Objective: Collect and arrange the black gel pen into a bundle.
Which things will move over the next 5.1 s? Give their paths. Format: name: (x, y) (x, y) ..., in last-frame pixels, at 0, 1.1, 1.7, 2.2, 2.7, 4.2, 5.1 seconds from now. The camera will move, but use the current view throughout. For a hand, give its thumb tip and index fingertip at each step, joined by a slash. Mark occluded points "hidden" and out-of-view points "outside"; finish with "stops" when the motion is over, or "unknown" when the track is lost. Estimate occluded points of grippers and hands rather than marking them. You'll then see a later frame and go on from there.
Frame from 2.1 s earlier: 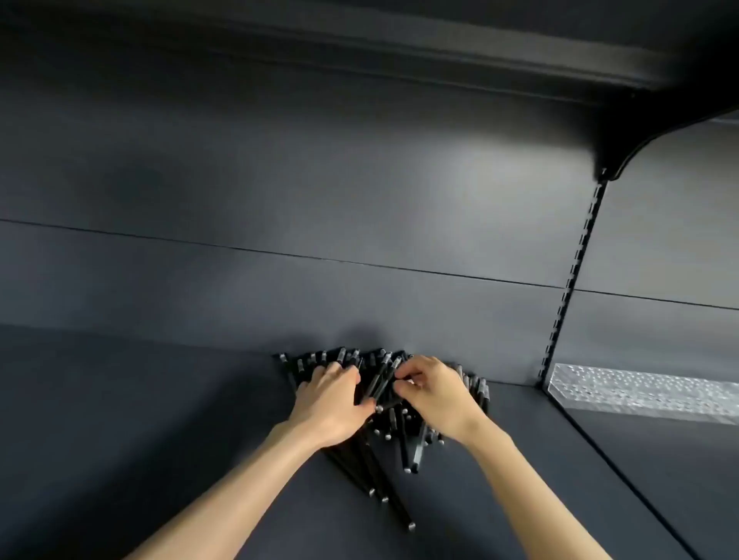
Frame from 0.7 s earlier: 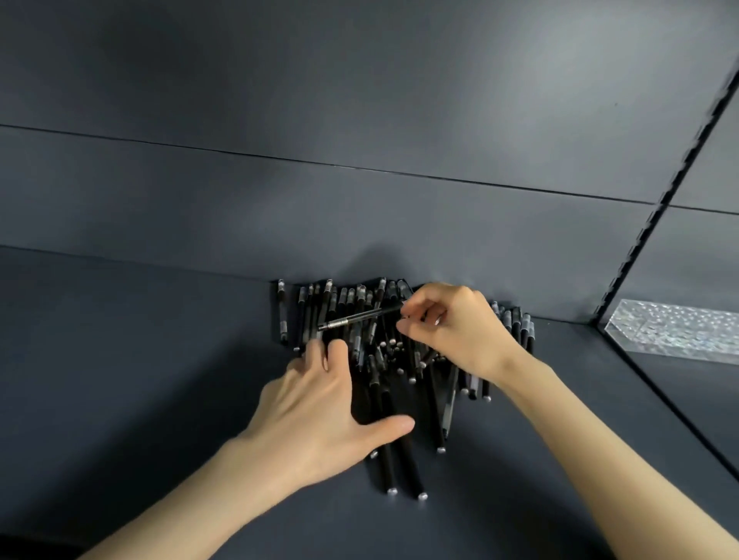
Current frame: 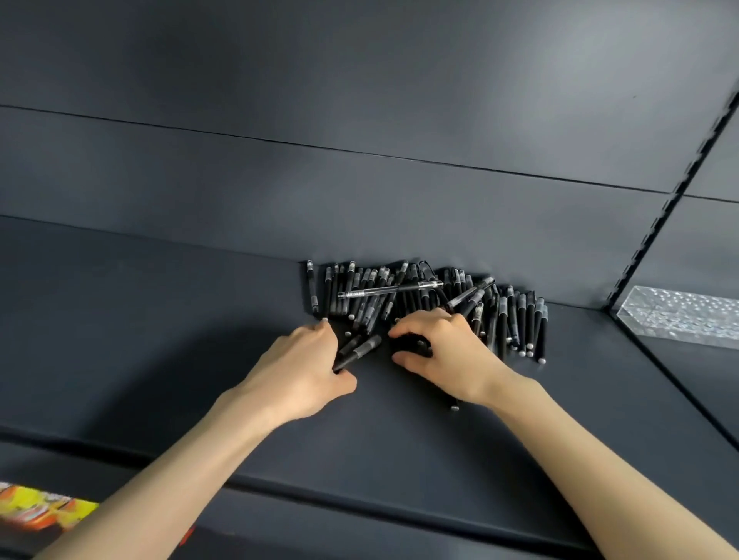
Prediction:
bundle of black gel pens: (350, 354) (431, 275) (435, 284) (431, 284) (430, 286) (413, 281) (416, 286)
black gel pen: (390, 289) (390, 289) (367, 293) hidden hidden hidden hidden
left hand: (345, 368)/(324, 354) (434, 302)/(427, 334) (361, 295)/(356, 293) (344, 278)/(337, 260) (336, 315)/(317, 291) (331, 305)/(301, 303) (327, 267)/(311, 293)
right hand: (391, 350)/(386, 328) (420, 241)/(400, 263) (411, 252)/(398, 265) (410, 254)/(397, 268) (407, 255)/(396, 269) (392, 251)/(381, 268) (385, 265)/(375, 275)

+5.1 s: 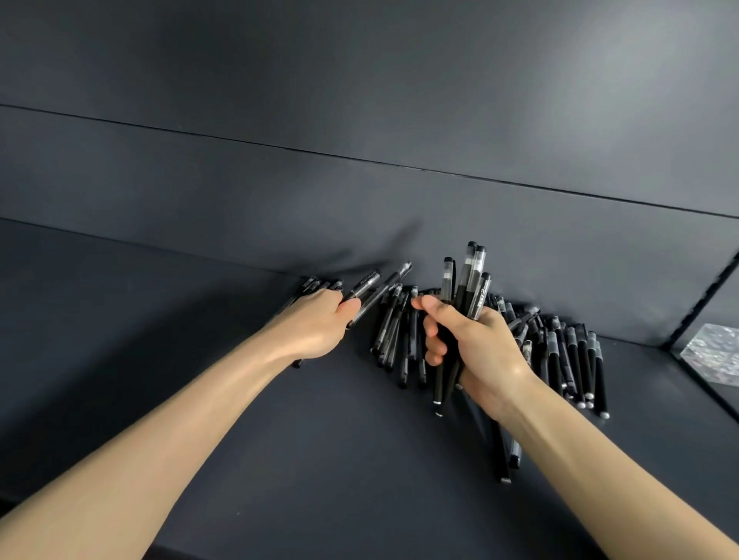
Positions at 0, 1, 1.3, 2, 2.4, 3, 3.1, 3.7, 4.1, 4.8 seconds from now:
bundle of black gel pens: (460, 323) (474, 311) (473, 312) (467, 319) (464, 322) (485, 317) (501, 312) (498, 321) stops
left hand: (353, 293)/(335, 323) (415, 308)/(422, 342) (423, 313)/(431, 336) (362, 322)/(352, 310) (325, 312)/(301, 320) (437, 321)/(436, 357) (427, 319)/(429, 337) (383, 331)/(368, 309) (373, 330)/(358, 303) (418, 356)/(420, 321)
right hand: (423, 297)/(410, 307) (449, 268)/(443, 301) (444, 271)/(455, 310) (443, 283)/(444, 307) (424, 288)/(433, 304) (440, 278)/(458, 309) (471, 272)/(482, 300) (469, 281)/(463, 293) (465, 284)/(467, 304) (466, 283)/(469, 309)

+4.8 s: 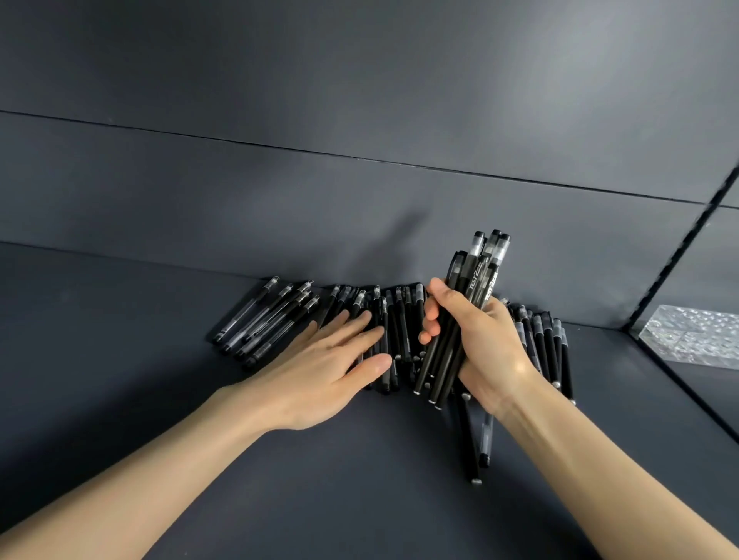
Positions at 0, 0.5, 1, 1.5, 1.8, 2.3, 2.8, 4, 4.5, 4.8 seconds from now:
bundle of black gel pens: (461, 319) (465, 316) (481, 313) (474, 317) (471, 319) (527, 303) (509, 313) (554, 341) (558, 406) (620, 395)
left hand: (384, 358)/(387, 319) (372, 338)/(366, 332) (394, 340)/(389, 315) (371, 331)/(338, 337) (363, 293)/(334, 321) (435, 321)/(393, 309) (407, 328)/(372, 338) (485, 286)/(485, 323) (649, 415)/(649, 362) (725, 364)/(690, 331)
right hand: (430, 278)/(433, 306) (434, 278)/(430, 293) (452, 271)/(452, 287) (441, 277)/(440, 289) (429, 281)/(431, 308) (490, 272)/(492, 281) (476, 277)/(487, 298) (508, 324)/(518, 350) (502, 443)/(512, 433) (581, 414)/(584, 415)

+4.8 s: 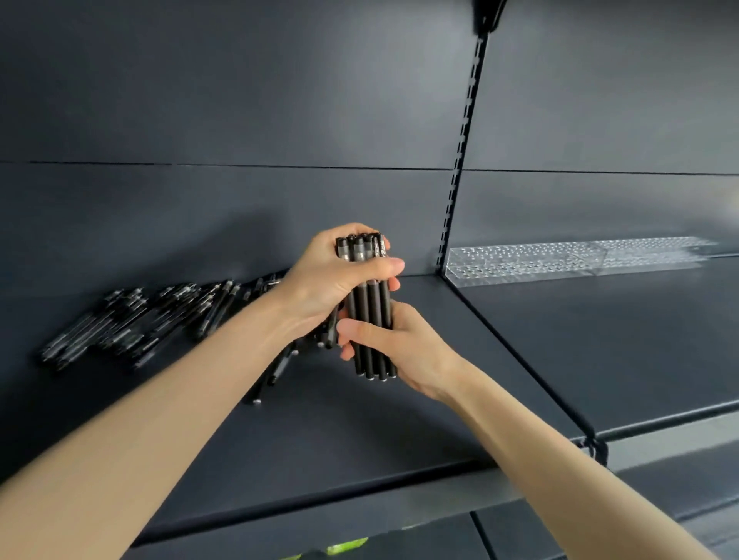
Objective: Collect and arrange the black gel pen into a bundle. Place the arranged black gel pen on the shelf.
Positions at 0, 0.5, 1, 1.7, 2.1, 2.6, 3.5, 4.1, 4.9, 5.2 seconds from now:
bundle of black gel pens: (368, 306) (564, 313) (566, 304) (558, 326) (558, 327) (559, 305) stops
left hand: (402, 266)/(388, 251) (641, 254)/(583, 254) (593, 262)/(576, 272) (593, 303)/(559, 284) (593, 303)/(558, 287) (586, 278)/(565, 276) (257, 348)/(243, 329) (260, 313)/(264, 297) (255, 302)/(229, 289) (262, 309)/(225, 299)
right hand: (341, 325)/(343, 325) (575, 319)/(579, 331) (593, 296)/(573, 287) (606, 305)/(575, 284) (605, 301)/(576, 283) (597, 259)/(577, 256) (293, 317)/(298, 321) (272, 299)/(273, 271) (263, 305)/(276, 272) (264, 305)/(276, 272)

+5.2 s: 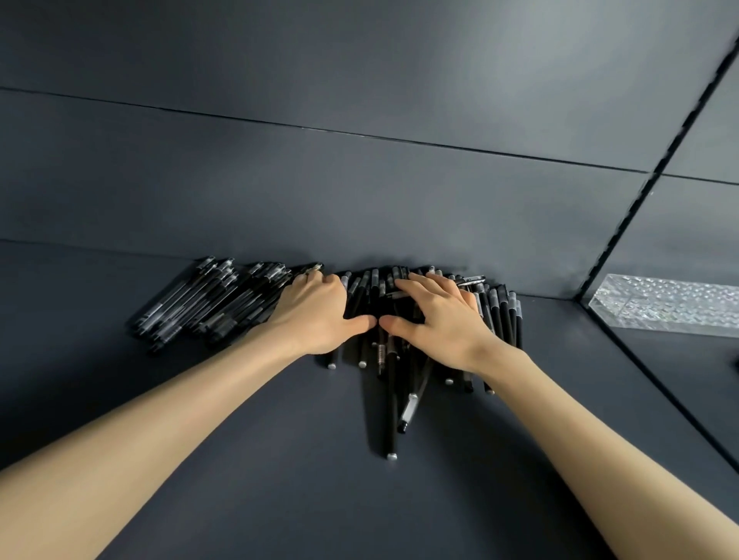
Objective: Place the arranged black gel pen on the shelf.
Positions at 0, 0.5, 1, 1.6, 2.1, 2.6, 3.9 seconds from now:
bundle of black gel pens: hidden (340, 308) (349, 276) (347, 296) (387, 260) (502, 298) (504, 303)
left hand: (375, 313)/(331, 291) (350, 312)/(325, 306) (347, 286)/(330, 290) (365, 324)/(378, 322) (387, 311)/(375, 338) (436, 373)/(404, 331) (412, 315)/(409, 315)
right hand: (381, 311)/(393, 270) (379, 314)/(395, 272) (376, 294)/(400, 260) (309, 263)/(310, 267) (345, 237)/(337, 248) (471, 254)/(485, 279) (476, 266)/(480, 273)

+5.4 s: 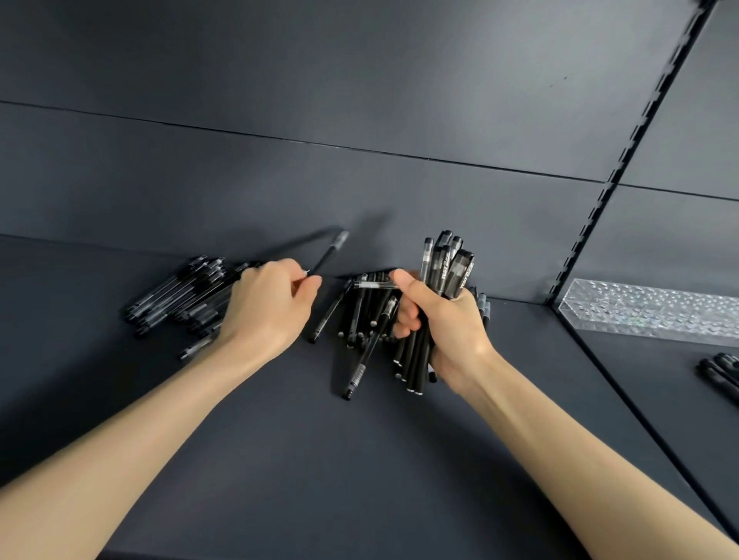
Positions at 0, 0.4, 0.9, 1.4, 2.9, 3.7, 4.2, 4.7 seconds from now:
bundle of black gel pens: (432, 312) (455, 296) (440, 304) (436, 302) (422, 308) (437, 366) outside outside
left hand: (316, 272)/(304, 298) (374, 312)/(380, 311) (360, 303)/(345, 289) (345, 308)/(311, 317) (396, 361)/(349, 372) (481, 309)/(479, 290) outside outside
right hand: (392, 273)/(398, 283) (426, 257)/(434, 275) (409, 279)/(412, 280) (404, 277)/(405, 278) (380, 281)/(380, 293) (390, 383)/(395, 389) outside outside

